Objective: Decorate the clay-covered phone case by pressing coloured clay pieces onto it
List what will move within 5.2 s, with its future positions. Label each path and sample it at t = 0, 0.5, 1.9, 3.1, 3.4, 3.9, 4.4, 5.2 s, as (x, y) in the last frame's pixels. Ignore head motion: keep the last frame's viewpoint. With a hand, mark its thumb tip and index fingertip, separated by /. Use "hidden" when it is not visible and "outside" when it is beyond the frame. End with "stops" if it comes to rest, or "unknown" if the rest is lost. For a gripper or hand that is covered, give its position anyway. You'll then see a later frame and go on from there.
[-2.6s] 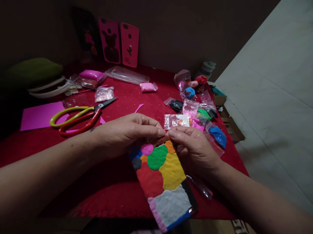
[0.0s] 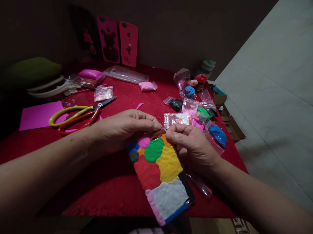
phone case covered in multicoloured clay: (160, 174) (160, 174) (159, 172) (162, 168) (163, 157) (172, 164) (171, 161) (176, 168)
left hand: (163, 128)/(153, 135) (162, 128)/(153, 135) (163, 125)/(151, 133) (163, 124)/(150, 132) (159, 114)/(146, 125) (160, 110)/(154, 123) (159, 122)/(158, 115) (163, 124)/(167, 116)
right hand: (165, 135)/(169, 140) (167, 135)/(166, 139) (168, 140)/(166, 138) (173, 125)/(171, 137) (174, 131)/(172, 133) (175, 131)/(177, 136) (172, 130)/(170, 131) (172, 135)/(172, 138)

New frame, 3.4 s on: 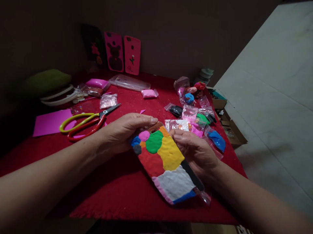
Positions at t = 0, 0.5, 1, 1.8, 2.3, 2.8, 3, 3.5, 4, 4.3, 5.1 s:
phone case covered in multicoloured clay: (164, 162) (173, 169) (171, 166) (176, 173) (171, 168) (169, 170) (169, 165) (170, 169) (166, 163) (165, 163) (161, 156)
left hand: (161, 122)/(149, 132) (161, 119)/(156, 131) (161, 130)/(160, 123) (164, 131)/(168, 124) (167, 136)/(163, 138) (168, 136)/(163, 139) (167, 134)/(161, 136) (166, 138)/(163, 138) (163, 132)/(158, 133) (161, 132)/(157, 132) (156, 126)/(153, 126)
right hand: (174, 138)/(172, 140) (175, 138)/(177, 142) (173, 137)/(171, 138) (173, 141)/(172, 144) (171, 145)/(170, 147) (170, 147)/(173, 149) (170, 144)/(171, 148) (167, 145)/(176, 151) (174, 143)/(172, 147) (176, 145)/(173, 148) (178, 142)/(176, 146)

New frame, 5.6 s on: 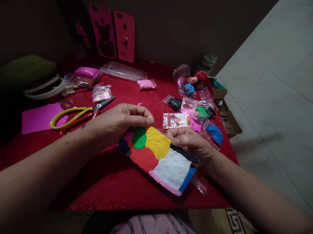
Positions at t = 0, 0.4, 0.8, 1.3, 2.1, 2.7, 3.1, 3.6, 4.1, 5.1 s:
phone case covered in multicoloured clay: (158, 157) (160, 162) (157, 167) (156, 166) (158, 161) (156, 160) (149, 159) (143, 154) (142, 152) (135, 150)
left hand: (154, 124)/(151, 126) (159, 127)/(160, 129) (163, 148)/(161, 152) (163, 149)/(154, 156) (160, 144)/(170, 147) (162, 139)/(160, 146) (156, 139)/(144, 149) (151, 136)/(140, 144) (163, 138)/(146, 145) unknown
right hand: (170, 143)/(173, 145) (172, 148)/(174, 149) (168, 155)/(169, 156) (166, 155)/(168, 157) (171, 143)/(167, 145) (166, 147)/(163, 149) (165, 148)/(167, 153) (169, 147)/(166, 151) (171, 146)/(169, 150) (164, 146)/(164, 149)

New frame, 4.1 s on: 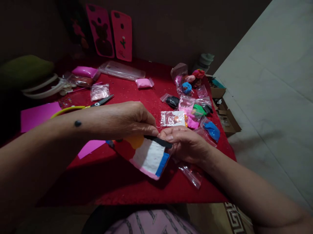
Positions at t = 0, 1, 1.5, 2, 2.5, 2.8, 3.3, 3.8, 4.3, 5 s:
phone case covered in multicoloured clay: (138, 148) (132, 146) (137, 146) (139, 160) stops
right hand: (167, 141)/(165, 145) (160, 141)/(161, 145) (171, 131)/(169, 134) (169, 131)/(169, 135) stops

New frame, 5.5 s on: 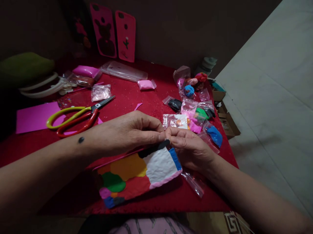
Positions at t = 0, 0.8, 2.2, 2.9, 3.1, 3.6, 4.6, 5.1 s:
left hand: (172, 137)/(157, 148) (169, 138)/(154, 150) (171, 143)/(162, 149) (170, 143)/(162, 148) (172, 141)/(163, 146) (171, 138)/(160, 146) stops

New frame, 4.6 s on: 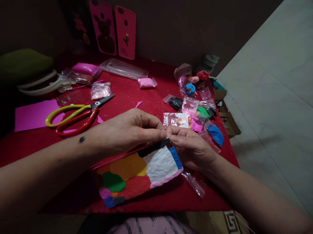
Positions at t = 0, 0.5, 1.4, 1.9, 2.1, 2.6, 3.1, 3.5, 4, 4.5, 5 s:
phone case covered in multicoloured clay: (140, 172) (141, 172) (143, 172) (154, 160) (158, 155) (159, 134) (164, 128) (167, 125) (169, 127) (158, 144) (153, 163)
left hand: (173, 136)/(161, 145) (172, 135)/(159, 147) (172, 134)/(163, 144) (166, 123)/(162, 128) (163, 117)/(162, 122) (151, 101)/(159, 105) (153, 106)/(158, 110) (159, 114)/(163, 116) (163, 117)/(162, 121) (163, 124)/(161, 129) (164, 147)/(162, 151)
right hand: (171, 138)/(171, 141) (170, 138)/(170, 141) (168, 135)/(166, 138) (188, 126)/(178, 134) (191, 120)/(178, 125) (180, 119)/(167, 114) (183, 114)/(173, 109) (187, 113)/(176, 104) (186, 114)/(177, 110) (209, 107)/(184, 115) (180, 137)/(170, 145)

